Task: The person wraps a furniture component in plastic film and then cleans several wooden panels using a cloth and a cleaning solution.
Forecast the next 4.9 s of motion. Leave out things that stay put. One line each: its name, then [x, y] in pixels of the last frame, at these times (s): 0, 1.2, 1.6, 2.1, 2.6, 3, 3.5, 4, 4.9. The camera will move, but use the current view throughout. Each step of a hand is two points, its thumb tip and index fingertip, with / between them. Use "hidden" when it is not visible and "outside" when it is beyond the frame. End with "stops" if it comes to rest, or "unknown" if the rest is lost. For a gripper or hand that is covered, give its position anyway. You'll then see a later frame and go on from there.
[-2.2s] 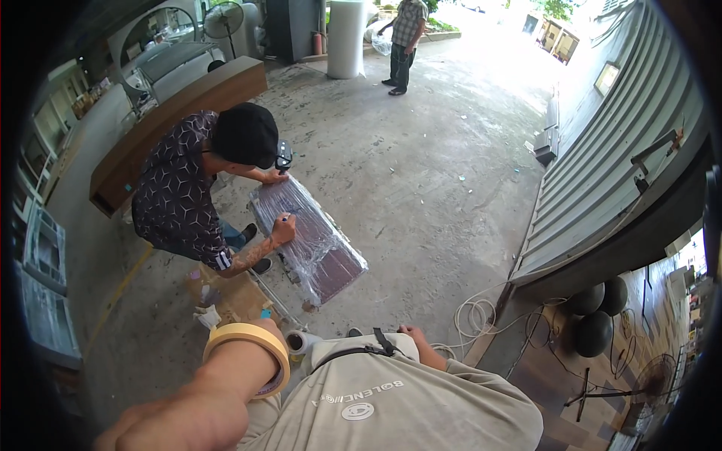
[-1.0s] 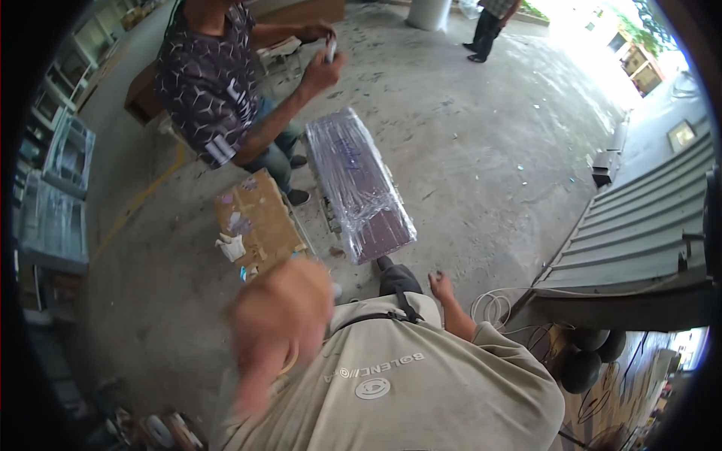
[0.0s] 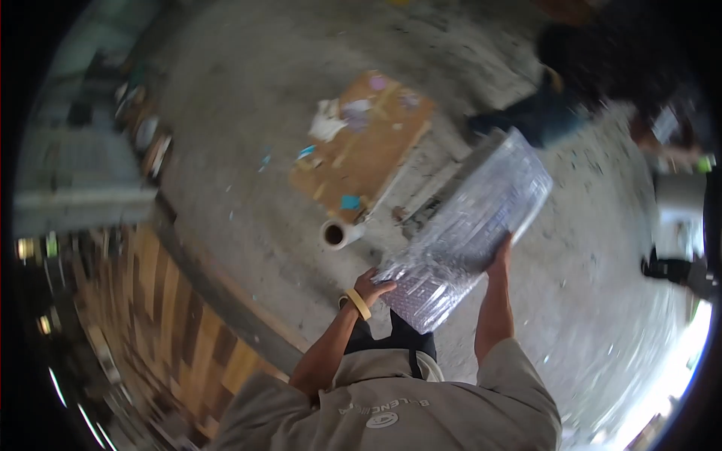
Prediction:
plastic-wrapped brown panel: [465, 231] [123, 398] [118, 402] [118, 421] [123, 428] [134, 434] [151, 445] outside outside
left hand: [387, 287]/[382, 275] [175, 437]/[176, 433] outside/[175, 447] outside outside/[159, 450] outside outside outside outside

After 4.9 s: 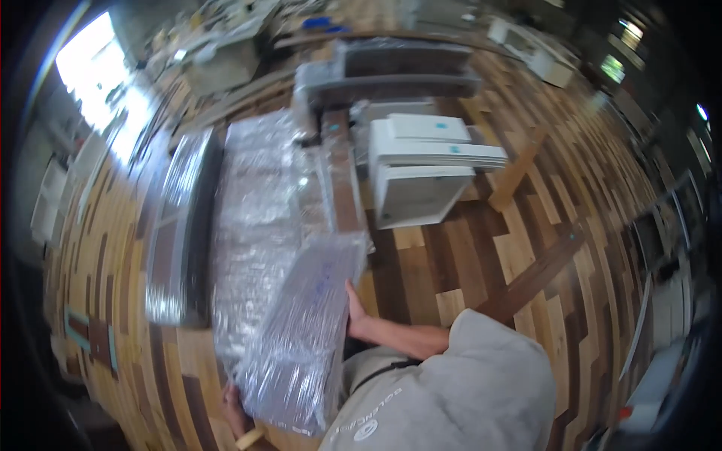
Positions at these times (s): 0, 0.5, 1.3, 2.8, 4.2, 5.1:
plastic-wrapped brown panel: [302, 333] [290, 240] [324, 134] hidden [341, 158] [341, 158]
left hand: [234, 387]/[236, 381] [250, 311]/[250, 313] [306, 173]/[303, 175] [413, 431]/[412, 435] outside/[470, 448] [568, 397]/[557, 400]
right hand: [346, 283]/[322, 295] [337, 223]/[320, 241] [352, 128]/[341, 142] [302, 337]/[313, 330] outside [579, 383]/[572, 384]

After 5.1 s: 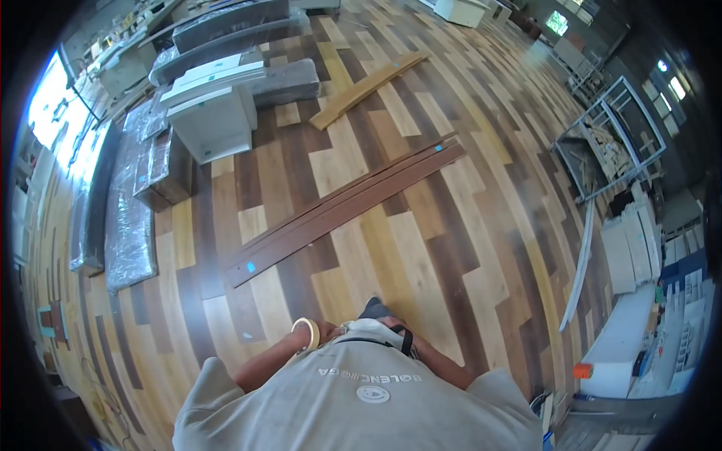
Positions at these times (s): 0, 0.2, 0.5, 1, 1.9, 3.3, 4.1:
bundle of long reddish-brown wooden planks: [352, 203] [352, 203] [352, 203] [352, 203] [341, 213] [340, 214] [341, 220]
left hand: [343, 334]/[335, 337] [366, 313]/[358, 318] [382, 262]/[375, 270] [342, 227]/[335, 231] [317, 215]/[312, 208] [303, 230]/[302, 221] [311, 246]/[309, 240]
right hand: [377, 320]/[371, 321] [403, 285]/[395, 287] [412, 268]/[408, 268] [401, 203]/[401, 197] [373, 184]/[369, 179] [388, 184]/[378, 177] [401, 194]/[393, 188]

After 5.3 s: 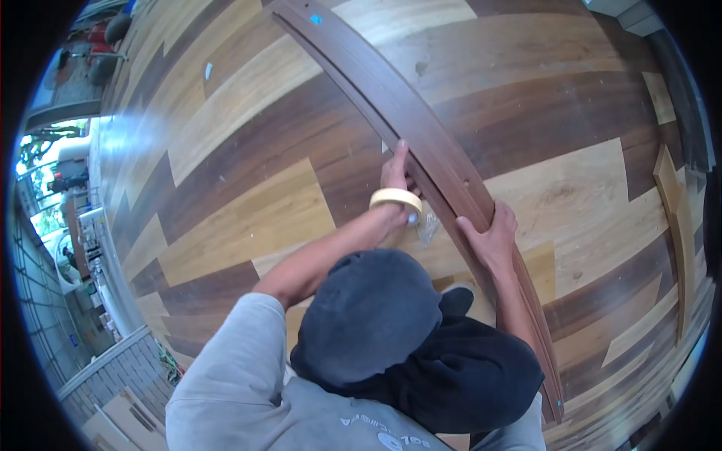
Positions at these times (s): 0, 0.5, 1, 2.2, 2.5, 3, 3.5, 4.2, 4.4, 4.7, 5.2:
bundle of long reddish-brown wooden planks: [442, 175] [476, 215] [498, 263] [459, 297] [456, 290] [444, 286] [438, 180] [69, 328] [79, 324] [69, 307] [65, 288]
left hand: [399, 141]/[404, 156] [420, 164]/[482, 167] [400, 194]/[469, 182] [465, 224]/[471, 172] [337, 188]/[355, 175] [301, 162]/[325, 158] [276, 106]/[306, 97] [37, 306]/[46, 266] [65, 326]/[70, 294] [80, 318]/[93, 294] [73, 317]/[79, 298]
right hand: [467, 216]/[496, 197] [477, 269]/[510, 223] [470, 288]/[504, 242] [432, 282]/[450, 253] [490, 290]/[490, 276] [527, 332]/[519, 348] [610, 289]/[610, 314] unknown

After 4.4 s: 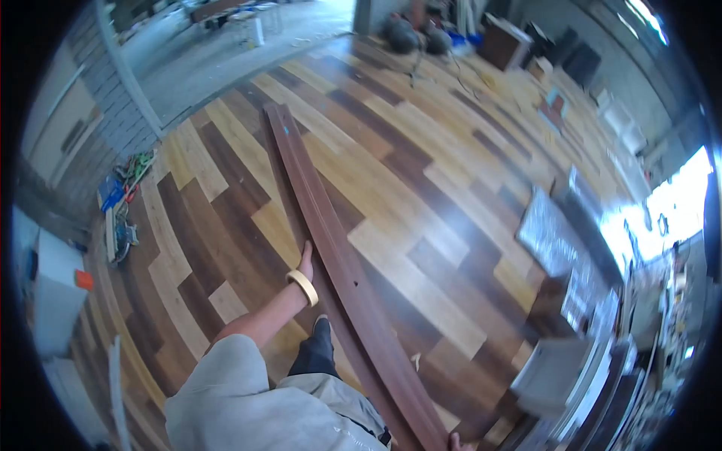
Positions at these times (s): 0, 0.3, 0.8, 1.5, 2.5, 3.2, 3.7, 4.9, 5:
bundle of long reddish-brown wooden planks: [352, 299] [316, 234] [271, 137] [263, 68] [241, 37] [241, 28] [243, 24] [266, 11] [268, 11]
left hand: [308, 239]/[333, 246] [270, 195]/[288, 204] [224, 116]/[242, 124] [209, 63]/[216, 72] [196, 48]/[204, 51] [187, 48]/[192, 51] [193, 43]/[196, 47] [227, 23]/[227, 28] [230, 23]/[231, 29]
right hand: [457, 439]/[455, 439] [450, 389]/[461, 373] [405, 185]/[412, 201] [328, 64]/[339, 77] [281, 23]/[289, 29] [265, 16]/[274, 19] [262, 11]/[271, 14] [283, 3]/[289, 5] [286, 3]/[292, 4]

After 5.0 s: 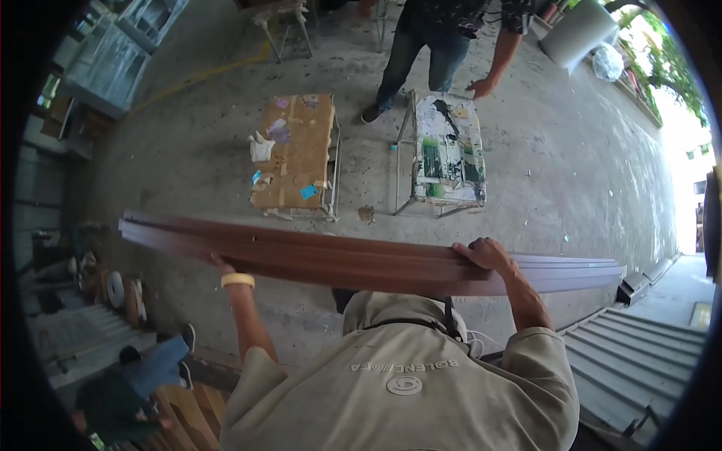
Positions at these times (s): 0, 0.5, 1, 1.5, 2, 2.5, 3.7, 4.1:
bundle of long reddish-brown wooden planks: [361, 263] [375, 198] [363, 186] [360, 191] [361, 197] [356, 196] [400, 171] [392, 163]
white cloth: [261, 148] [261, 148] [261, 148] [261, 148] [261, 148] [250, 134] [442, 198] [410, 196]
left hand: [210, 255]/[226, 246] [253, 204]/[267, 199] [272, 200]/[287, 198] [281, 207]/[291, 213] [283, 206]/[283, 215] [254, 145]/[244, 151] [425, 211]/[409, 208] [384, 197]/[392, 196]
right hand: [456, 252]/[474, 260] [466, 182]/[484, 193] [460, 163]/[470, 171] [454, 164]/[464, 166] [462, 152]/[471, 153] [457, 187]/[459, 161] [466, 170]/[462, 162] [484, 173]/[481, 169]

